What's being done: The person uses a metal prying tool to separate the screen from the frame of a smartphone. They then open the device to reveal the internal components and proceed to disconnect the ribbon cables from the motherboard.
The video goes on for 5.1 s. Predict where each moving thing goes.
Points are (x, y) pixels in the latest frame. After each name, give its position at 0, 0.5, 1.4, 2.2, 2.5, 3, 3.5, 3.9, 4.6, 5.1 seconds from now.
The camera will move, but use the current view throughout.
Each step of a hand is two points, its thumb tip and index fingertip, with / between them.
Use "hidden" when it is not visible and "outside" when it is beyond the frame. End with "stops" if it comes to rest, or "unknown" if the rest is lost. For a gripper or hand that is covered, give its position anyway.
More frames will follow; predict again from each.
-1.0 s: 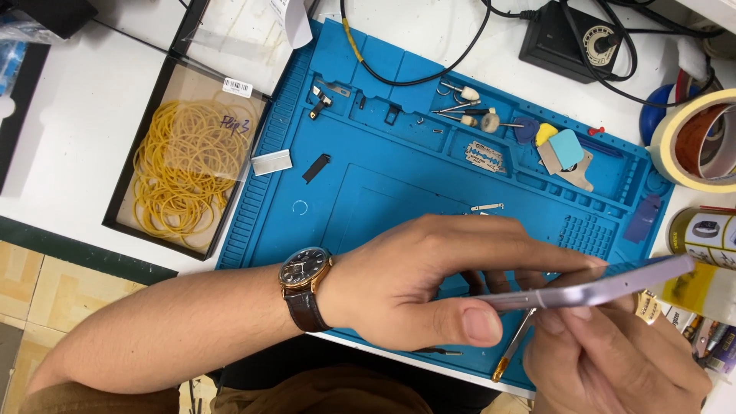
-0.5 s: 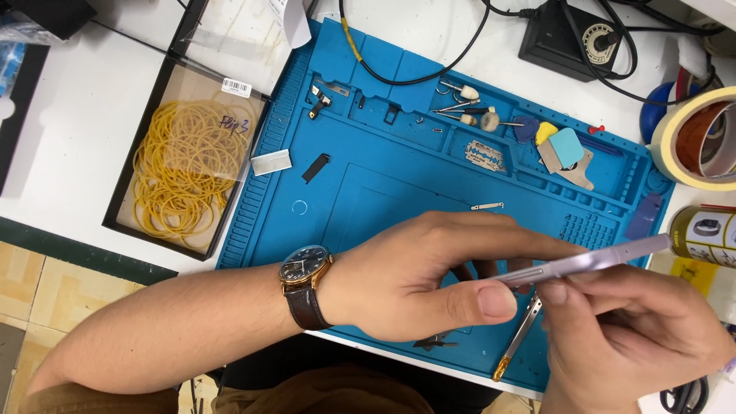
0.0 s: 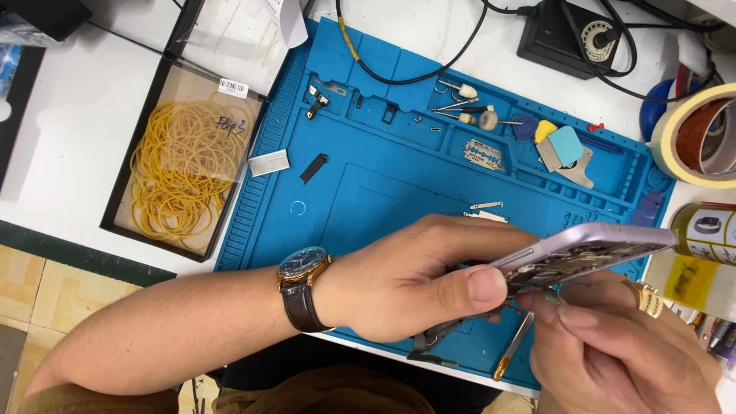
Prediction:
opened lavender flip smartphone: (558, 262) (558, 261) (564, 263) (483, 195) (424, 139) (393, 123) (409, 125) (413, 130) (429, 149) (428, 143)
black ribbon flex cable: (437, 334) (437, 333) hidden (503, 307) (532, 326) (440, 382) (370, 365) (387, 274) (379, 275) (379, 275)
left hand: (496, 283)/(555, 283) (494, 280)/(548, 282) (509, 291)/(572, 247) (444, 145)/(534, 182) (364, 96)/(488, 88) (305, 67)/(451, 70) (321, 67)/(466, 41) (322, 71)/(472, 44) (360, 86)/(494, 140) (358, 80)/(496, 131)
right hand: (552, 277)/(562, 319) (545, 284)/(572, 308) (534, 263)/(556, 273) (593, 290)/(631, 287) (619, 293)/(628, 252) (466, 326)/(457, 313) (413, 333)/(396, 313) (442, 264)/(443, 248) (463, 247)/(468, 232) (462, 244)/(477, 235)

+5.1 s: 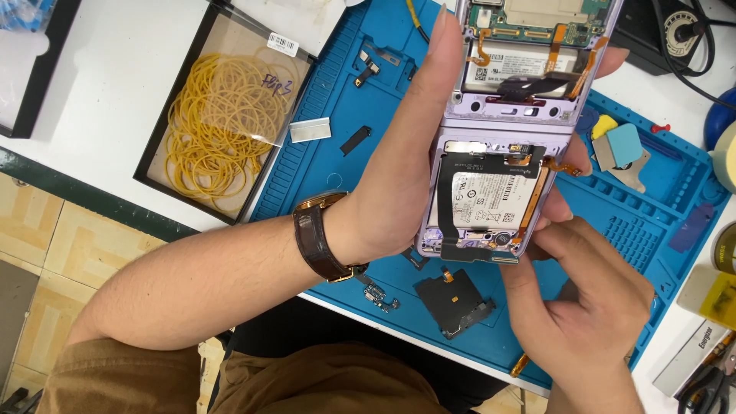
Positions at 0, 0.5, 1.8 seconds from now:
opened lavender flip smartphone: (511, 124) (519, 136) (520, 142)
left hand: (445, 44)/(590, 118) (450, 56)/(596, 130) (448, 60)/(594, 119)
right hand: (507, 239)/(525, 232) (508, 255)/(519, 234) (504, 257)/(520, 242)

